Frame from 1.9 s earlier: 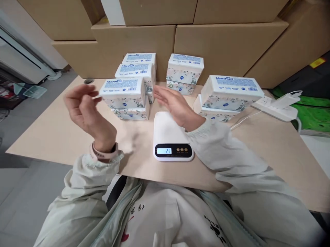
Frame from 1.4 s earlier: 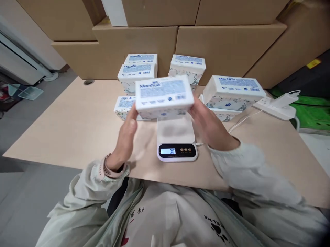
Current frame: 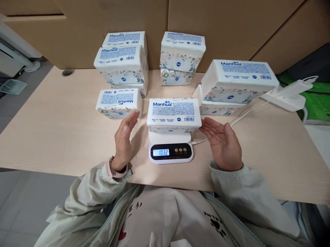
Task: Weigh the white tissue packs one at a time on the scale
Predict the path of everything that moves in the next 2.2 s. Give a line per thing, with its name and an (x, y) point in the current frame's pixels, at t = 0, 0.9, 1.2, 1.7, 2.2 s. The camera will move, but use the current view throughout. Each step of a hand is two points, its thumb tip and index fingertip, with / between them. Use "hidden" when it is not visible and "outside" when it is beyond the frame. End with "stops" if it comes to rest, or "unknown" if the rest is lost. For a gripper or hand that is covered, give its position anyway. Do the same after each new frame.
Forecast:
left hand: (128, 124)/(136, 112) (114, 122)/(132, 112) (115, 122)/(133, 113) (116, 123)/(135, 115) (124, 128)/(142, 114)
right hand: (228, 119)/(207, 120) (242, 115)/(213, 118) (248, 114)/(215, 116) (235, 117)/(210, 119) (233, 118)/(209, 121)

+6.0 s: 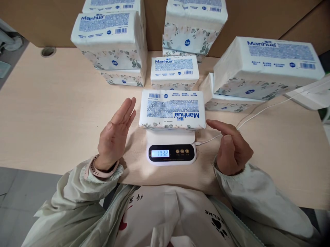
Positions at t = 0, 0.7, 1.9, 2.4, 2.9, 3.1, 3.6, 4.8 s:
white Manhua tissue pack: (172, 110) (172, 110) (179, 46) stops
white Manhua tissue pack: (109, 40) (109, 40) (109, 40) (109, 40) (88, 29) hidden (171, 114) (173, 113)
left hand: (108, 119)/(132, 102) (105, 116)/(130, 104) (160, 73)/(161, 47) (58, 38)/(73, 39) (42, 21)/(68, 29) unknown
right hand: (221, 139)/(212, 122) (221, 139)/(213, 123) (188, 70)/(212, 39) (94, 77)/(80, 32) unknown

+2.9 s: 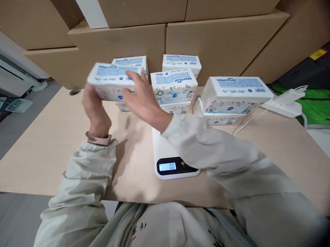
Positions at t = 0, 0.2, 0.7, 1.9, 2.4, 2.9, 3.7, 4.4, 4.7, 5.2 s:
white Manhua tissue pack: (117, 81) (118, 83) (174, 129) (175, 129) (169, 127) (129, 118) stops
white Manhua tissue pack: (124, 106) (124, 106) (124, 106) (124, 106) (124, 106) (124, 106) (105, 74) (179, 128) stops
left hand: (93, 81)/(105, 82) (72, 117)/(89, 92) (148, 146)/(149, 129) (134, 143)/(142, 130) (139, 140)/(151, 128) (101, 116)/(110, 117) (76, 77)/(86, 89) (150, 145)/(153, 129) (138, 139)/(145, 128) (131, 140)/(145, 130)

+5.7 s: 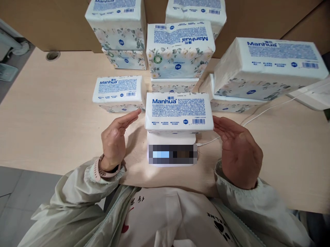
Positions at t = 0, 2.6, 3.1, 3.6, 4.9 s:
white Manhua tissue pack: (117, 23) hidden outside outside (147, 101)
white Manhua tissue pack: (124, 58) hidden outside hidden (121, 73)

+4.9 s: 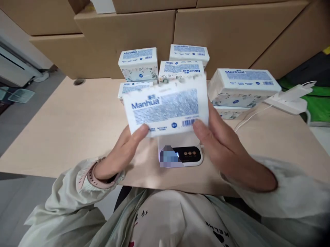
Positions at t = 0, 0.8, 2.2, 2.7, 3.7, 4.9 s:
white Manhua tissue pack: (166, 106) (182, 120) stops
left hand: (149, 120)/(160, 110) (148, 119)/(155, 107) (137, 124)/(150, 122) (140, 123)/(151, 125) (142, 125)/(150, 124) unknown
right hand: (191, 115)/(184, 85) (228, 126)/(224, 107) (245, 129)/(220, 123) (239, 130)/(214, 130) (238, 128)/(213, 125) (146, 96)/(147, 90)

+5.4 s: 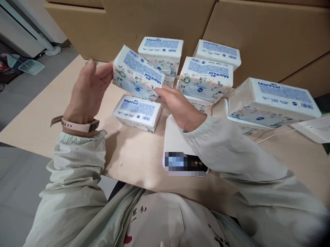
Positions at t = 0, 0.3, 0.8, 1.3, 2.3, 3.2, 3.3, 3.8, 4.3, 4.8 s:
white Manhua tissue pack: (138, 73) (150, 67) (199, 127) stops
left hand: (90, 66)/(124, 67) (105, 110)/(120, 55) (171, 161)/(177, 125) (131, 132)/(141, 144) (155, 123)/(160, 123) (155, 122)/(158, 122) (154, 122)/(157, 122) (155, 124)/(159, 123) stops

